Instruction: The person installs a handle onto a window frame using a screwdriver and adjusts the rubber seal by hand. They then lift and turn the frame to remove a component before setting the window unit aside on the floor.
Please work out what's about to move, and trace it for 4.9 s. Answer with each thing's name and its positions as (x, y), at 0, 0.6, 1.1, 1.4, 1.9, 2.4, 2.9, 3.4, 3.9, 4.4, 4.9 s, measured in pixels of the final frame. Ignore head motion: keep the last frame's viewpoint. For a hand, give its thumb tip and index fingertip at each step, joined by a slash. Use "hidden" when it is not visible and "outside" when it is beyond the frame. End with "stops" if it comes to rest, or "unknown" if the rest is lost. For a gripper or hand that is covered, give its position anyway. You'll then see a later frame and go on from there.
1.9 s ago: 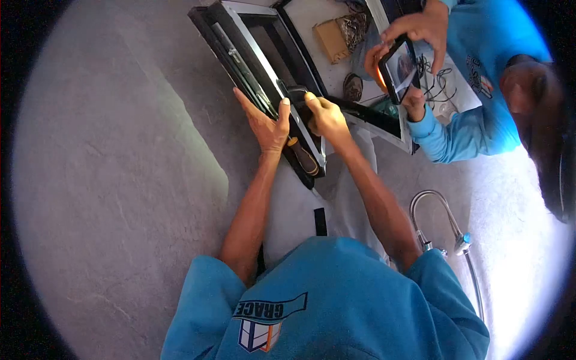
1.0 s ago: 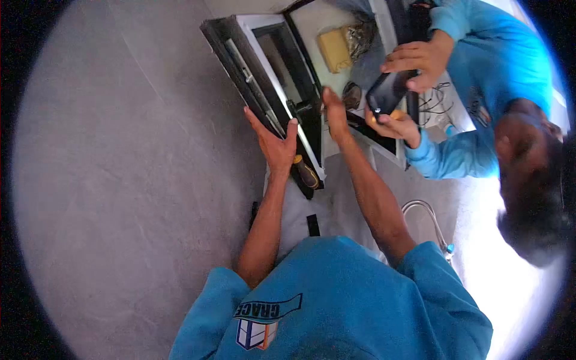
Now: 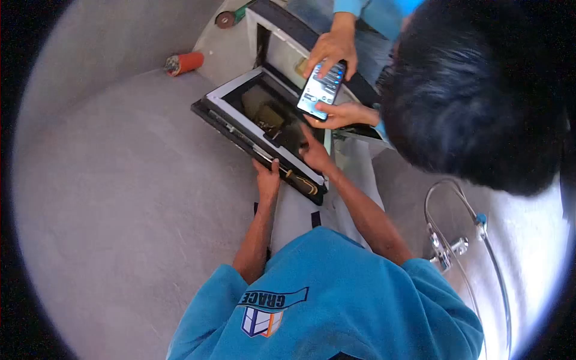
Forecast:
black and white hinged window unit: (281, 108) (268, 120) (276, 120) (277, 118) (274, 122) (271, 128) (266, 130) (277, 125) (265, 121) (271, 120) (270, 118)
yellow and black screwdriver: (292, 175) (286, 172) (289, 173) (290, 172) (284, 175) (276, 177) (276, 177) (290, 177) stops
left hand: (276, 161)/(252, 156) (283, 164)/(264, 152) (285, 164)/(264, 155) (269, 160)/(251, 157) (203, 339)/(199, 336) (217, 299)/(244, 295) (251, 244)/(274, 239) (294, 175)/(260, 166) (295, 177)/(261, 164) (296, 175)/(263, 162) (296, 174)/(263, 159)
right hand: (300, 152)/(301, 127) (281, 136)/(286, 124) (289, 142)/(299, 141) (311, 182)/(316, 172) (300, 173)/(305, 158) (294, 139)/(293, 149) (291, 138)/(292, 148) (297, 124)/(299, 142) (283, 117)/(292, 132) (295, 151)/(302, 147) (301, 140)/(295, 134)

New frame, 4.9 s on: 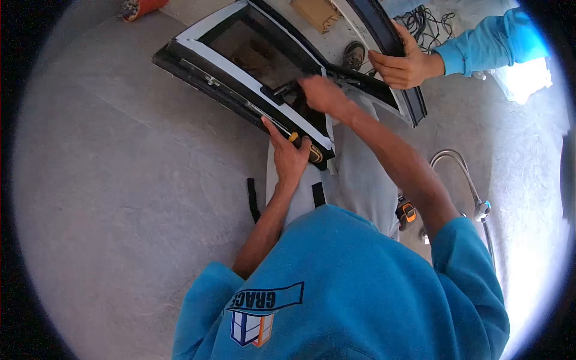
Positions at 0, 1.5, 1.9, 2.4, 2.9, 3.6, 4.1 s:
black and white hinged window unit: (275, 63) (309, 63) (307, 71) (286, 75) (278, 83) (283, 63) (294, 50)
yellow and black screwdriver: (295, 139) (284, 140) (271, 150) (331, 154) (401, 157) (415, 154) (405, 140)
left hand: (305, 137)/(261, 119) (283, 132)/(274, 133) (254, 141)/(264, 142) (335, 152)/(329, 149) (221, 117)/(212, 116) (227, 97)/(223, 94) (237, 98)/(232, 96)
right hand: (311, 93)/(302, 84) (317, 121)/(317, 109) (361, 127)/(363, 116) (327, 183)/(324, 160) (382, 167)/(386, 154) (404, 157)/(407, 148) (395, 146)/(400, 140)

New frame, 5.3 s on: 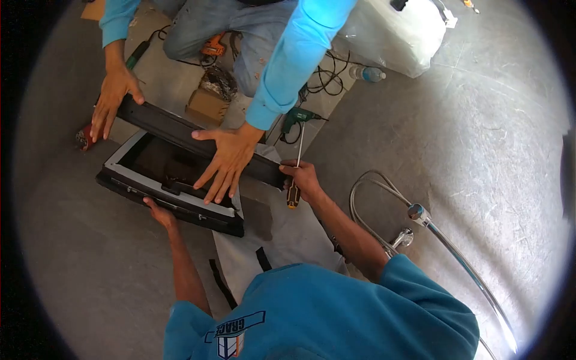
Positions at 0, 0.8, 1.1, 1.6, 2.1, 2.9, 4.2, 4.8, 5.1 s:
black and white hinged window unit: (189, 171) (180, 167) (172, 166) (172, 164) (163, 173) (154, 166) (174, 166) (169, 176) (159, 176)
left hand: (144, 199)/(151, 193) (145, 198)/(149, 190) (144, 198)/(149, 194) (146, 197)/(149, 191) (144, 195)/(141, 197) (137, 200)/(136, 193) (145, 201)/(161, 195) (146, 199)/(165, 192) (141, 197)/(161, 198)
right hand: (284, 166)/(284, 164) (294, 148)/(296, 145) (318, 158)/(318, 157) (230, 129)/(229, 138) (254, 152)/(261, 153) (256, 149)/(269, 153) (235, 143)/(231, 156) (179, 135)/(183, 145) (171, 139)/(174, 150)

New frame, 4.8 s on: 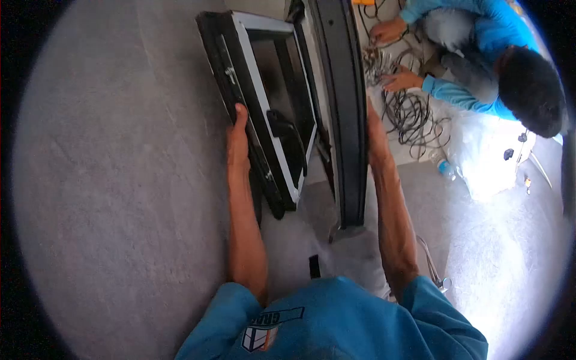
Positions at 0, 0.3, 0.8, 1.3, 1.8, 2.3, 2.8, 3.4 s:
black and white hinged window unit: (297, 112) (289, 102) (269, 85) (261, 72) (260, 73) (264, 84) (273, 94) (312, 91)
left hand: (238, 107)/(251, 116) (240, 100)/(241, 118) (215, 80)/(220, 95) (231, 96)/(217, 103) (226, 93)/(215, 108) (261, 157)/(227, 146) (286, 211)/(259, 202) (350, 209)/(321, 202)
right hand: (367, 97)/(341, 102) (358, 91)/(331, 97) (315, 64)/(291, 86) (302, 77)/(291, 104) (397, 109)/(399, 109) (451, 215)/(450, 210) (446, 225)/(445, 223) (476, 191)/(476, 190)

